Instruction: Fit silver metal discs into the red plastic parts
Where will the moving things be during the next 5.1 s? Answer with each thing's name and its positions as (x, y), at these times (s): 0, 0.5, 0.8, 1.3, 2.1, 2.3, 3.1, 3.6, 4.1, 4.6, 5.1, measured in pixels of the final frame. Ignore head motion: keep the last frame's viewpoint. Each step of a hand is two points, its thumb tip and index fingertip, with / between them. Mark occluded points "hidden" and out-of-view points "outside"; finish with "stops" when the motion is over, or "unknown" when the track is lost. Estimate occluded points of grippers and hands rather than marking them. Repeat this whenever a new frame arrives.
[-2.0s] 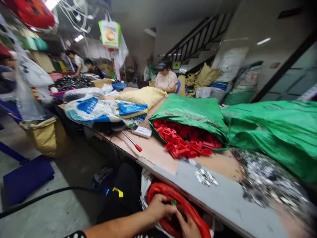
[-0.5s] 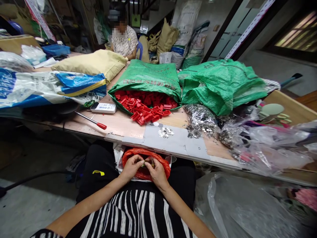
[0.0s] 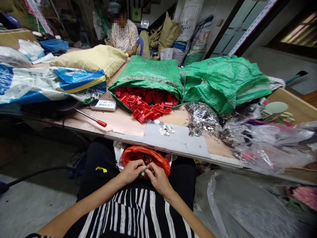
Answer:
small green-wrapped candy: (143, 173) (139, 179) (139, 172) (140, 164) (140, 161) (140, 160) (141, 159) (139, 161) (139, 162) (141, 160) (142, 161)
left hand: (147, 167)/(143, 171) (144, 169)/(139, 175) (144, 162)/(140, 168) (145, 155)/(142, 159) (140, 151)/(141, 157) (143, 151)/(141, 156) (142, 153)/(139, 157) (141, 153)/(138, 155) (136, 151)/(138, 153) (139, 155)/(138, 154) (142, 158)/(143, 160)
right hand: (146, 169)/(148, 173) (142, 173)/(145, 181) (142, 167)/(144, 174) (143, 165)/(141, 169) (142, 164)/(141, 167) (144, 162)/(143, 165) (143, 162)/(143, 167) (142, 164)/(142, 170) (141, 165)/(140, 170) (144, 162)/(142, 165) (145, 163)/(142, 164)

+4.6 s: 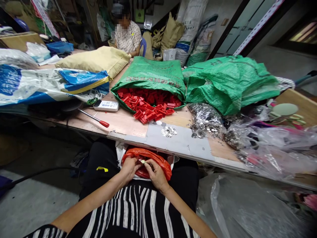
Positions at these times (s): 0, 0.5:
left hand: (140, 157)/(140, 155) (144, 159)/(145, 162)

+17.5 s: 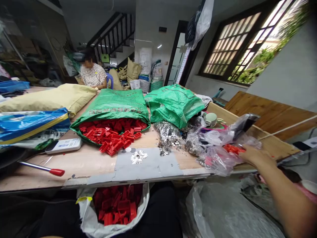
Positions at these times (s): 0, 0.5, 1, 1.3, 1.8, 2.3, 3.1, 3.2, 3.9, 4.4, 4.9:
red plastic bag: (234, 149) (243, 153) stops
red plastic part: hidden hidden hidden (119, 146) (114, 164) (109, 167) (111, 174) (113, 175) (110, 177) stops
bunch of small dark metal pieces: hidden hidden hidden hidden hidden (163, 149) (164, 152) (164, 153) (160, 158) stops
right hand: (237, 147)/(239, 149) (173, 147)/(169, 142) (124, 148)/(119, 138) (123, 148)/(120, 144) (120, 168)/(116, 164) (151, 158)/(149, 157) (170, 155)/(168, 152) (169, 155)/(167, 152) (158, 146)/(155, 143) (161, 147)/(159, 148) (162, 146)/(161, 145)

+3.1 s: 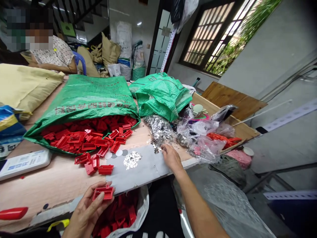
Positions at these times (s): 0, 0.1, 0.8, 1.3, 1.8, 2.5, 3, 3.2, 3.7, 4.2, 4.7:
bunch of small dark metal pieces: (158, 149) (158, 149) (153, 154) (154, 152) (155, 154) (155, 154) (155, 154) (154, 154) (152, 156) (152, 158) (152, 164)
right hand: (164, 151)/(161, 147) (163, 151)/(160, 147) (151, 143)/(148, 139) (155, 144)/(153, 145) (155, 142)/(153, 141) (148, 143)/(148, 140) (157, 149)/(155, 149) (159, 153)/(155, 149) (154, 143)/(154, 142) (154, 160)/(152, 157) (156, 159)/(154, 159)

